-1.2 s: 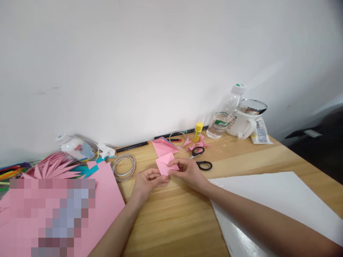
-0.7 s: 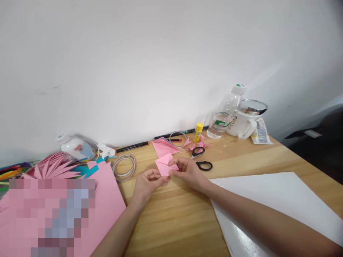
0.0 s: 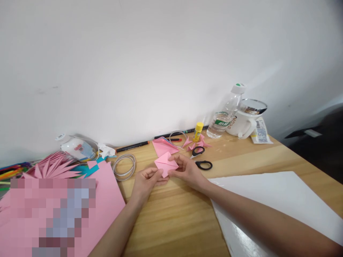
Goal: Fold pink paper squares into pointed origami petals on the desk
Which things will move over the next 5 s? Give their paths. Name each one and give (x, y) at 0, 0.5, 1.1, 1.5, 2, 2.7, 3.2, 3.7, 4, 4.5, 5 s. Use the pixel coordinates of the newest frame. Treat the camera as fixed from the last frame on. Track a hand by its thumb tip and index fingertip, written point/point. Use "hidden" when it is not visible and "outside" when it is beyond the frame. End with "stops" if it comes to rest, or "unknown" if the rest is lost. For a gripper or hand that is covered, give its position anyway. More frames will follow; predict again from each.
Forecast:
folded pink origami paper: (166, 164) (165, 165) (165, 164) (165, 164) (165, 164) (165, 164) (166, 166) (163, 165) (161, 164) (167, 166) (167, 171)
left hand: (166, 172)/(165, 173) (166, 174)/(163, 172) (166, 174)/(162, 172) (167, 174)/(162, 173) (167, 173)/(163, 172) (169, 176)/(166, 173) (169, 179)/(166, 172) (167, 177)/(165, 169) (165, 175)/(164, 166) (166, 173)/(166, 171) (164, 172)/(167, 171)
right hand: (169, 175)/(170, 162) (169, 175)/(170, 162) (168, 174)/(170, 163) (168, 172)/(171, 166) (169, 172)/(164, 168) (170, 172)/(164, 167) (167, 181)/(170, 166) (169, 174)/(173, 158) (172, 167)/(173, 157) (172, 169)/(168, 163) (171, 170)/(168, 166)

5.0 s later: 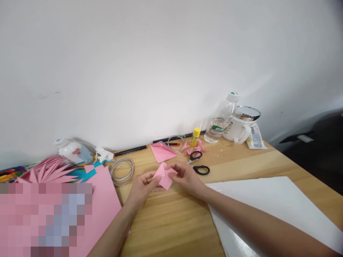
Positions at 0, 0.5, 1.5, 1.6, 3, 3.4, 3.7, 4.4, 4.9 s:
folded pink origami paper: (165, 176) (165, 179) (157, 172) (158, 171) (162, 172) (163, 169) stops
left hand: (162, 176)/(165, 175) (165, 178)/(164, 185) (158, 173)/(161, 166) (157, 172)/(160, 164) (164, 179)/(167, 170) (162, 177)/(159, 171) (161, 176)/(159, 172) (161, 176)/(159, 174) (159, 175)/(156, 171)
right hand: (170, 174)/(166, 170) (169, 174)/(165, 169) (165, 183)/(161, 186) (166, 181)/(161, 182) (165, 177)/(168, 177) (165, 175)/(168, 175) (166, 176)/(166, 175) (166, 176)/(162, 172) (167, 175)/(163, 171)

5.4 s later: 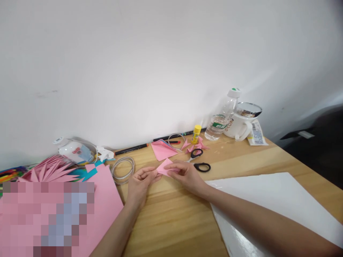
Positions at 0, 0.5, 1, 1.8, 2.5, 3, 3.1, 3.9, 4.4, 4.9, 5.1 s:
folded pink origami paper: (165, 168) (165, 168) (164, 171) (166, 172) (167, 174) (165, 178) (164, 180) (163, 183) (165, 184) (164, 178) (164, 178)
left hand: (157, 173)/(155, 169) (161, 174)/(160, 170) (163, 175)/(161, 180) (166, 178)/(163, 182) (164, 174)/(161, 179) (161, 174)/(164, 178) (162, 174)/(165, 180) (160, 173)/(162, 184) (164, 174)/(166, 177) (168, 178)/(167, 184) (168, 178)/(167, 183)
right hand: (168, 173)/(164, 170) (168, 173)/(164, 170) (167, 179)/(161, 174) (168, 180)/(165, 164) (165, 184)/(166, 177) (168, 172)/(170, 173) (168, 173)/(168, 172) (166, 176)/(168, 179) (165, 178)/(162, 173) (167, 171)/(167, 176) (167, 171)/(166, 175)

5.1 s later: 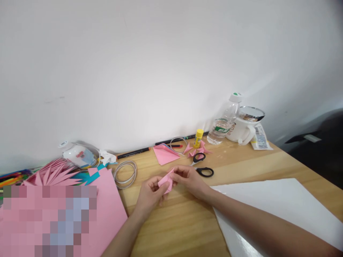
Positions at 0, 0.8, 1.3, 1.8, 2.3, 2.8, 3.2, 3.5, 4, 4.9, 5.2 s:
folded pink origami paper: (167, 182) (168, 184) (169, 186) (169, 188) (169, 190) (169, 191) (170, 191) (170, 192) (170, 190) (169, 188) (170, 187)
left hand: (171, 182)/(170, 188) (172, 188)/(174, 188) (170, 183)/(176, 188) (173, 188)/(178, 189) (173, 187)/(179, 189) (173, 187)/(178, 191) (175, 189)/(177, 191) (177, 190)/(177, 195) (175, 189)/(176, 194) (175, 186)/(175, 193) (175, 185)/(176, 193)
right hand: (169, 175)/(169, 179) (170, 177)/(170, 178) (170, 177)/(167, 176) (171, 178)/(168, 174) (169, 180)/(167, 175) (169, 181)/(167, 174) (170, 178)/(167, 173) (171, 177)/(168, 172) (172, 172)/(169, 169) (169, 174)/(171, 179) (169, 177)/(175, 184)

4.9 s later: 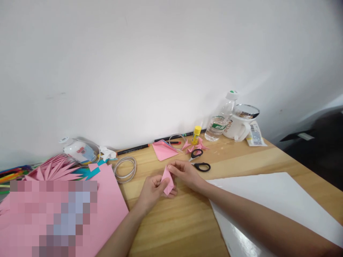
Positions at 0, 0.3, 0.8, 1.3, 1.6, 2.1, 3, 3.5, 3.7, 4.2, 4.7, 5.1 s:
folded pink origami paper: (168, 181) (168, 181) (161, 176) (165, 181) (165, 180) (163, 178) (169, 177) (166, 177) (166, 178) (166, 176) (166, 178) (166, 180)
left hand: (173, 179)/(173, 186) (173, 178)/(174, 186) (162, 171)/(168, 177) (168, 176)/(171, 184) (167, 175)/(166, 187) (164, 174)/(164, 187) (166, 174)/(165, 182) (165, 174)/(165, 178) (165, 174)/(165, 181) (165, 175)/(165, 172) (166, 175)/(165, 174) (166, 174)/(163, 171)
right hand: (167, 168)/(169, 173) (168, 171)/(173, 178) (168, 166)/(173, 180) (168, 175)/(177, 182) (167, 174)/(176, 182) (166, 177)/(176, 187) (170, 170)/(170, 173) (168, 175)/(172, 173) (168, 175)/(169, 172) (168, 173)/(166, 170) (167, 174)/(166, 173) (167, 174)/(167, 175)

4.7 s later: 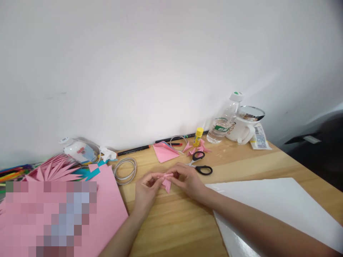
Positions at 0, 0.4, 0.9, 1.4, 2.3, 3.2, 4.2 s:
folded pink origami paper: (167, 181) (166, 183) (168, 187) (168, 186) (167, 183) (167, 185) (164, 173)
left hand: (167, 178)/(165, 177) (166, 178)/(164, 174) (168, 180)/(166, 181) (168, 179)/(166, 178) (166, 177)/(165, 176) (168, 178)/(166, 184) (166, 178)/(163, 168)

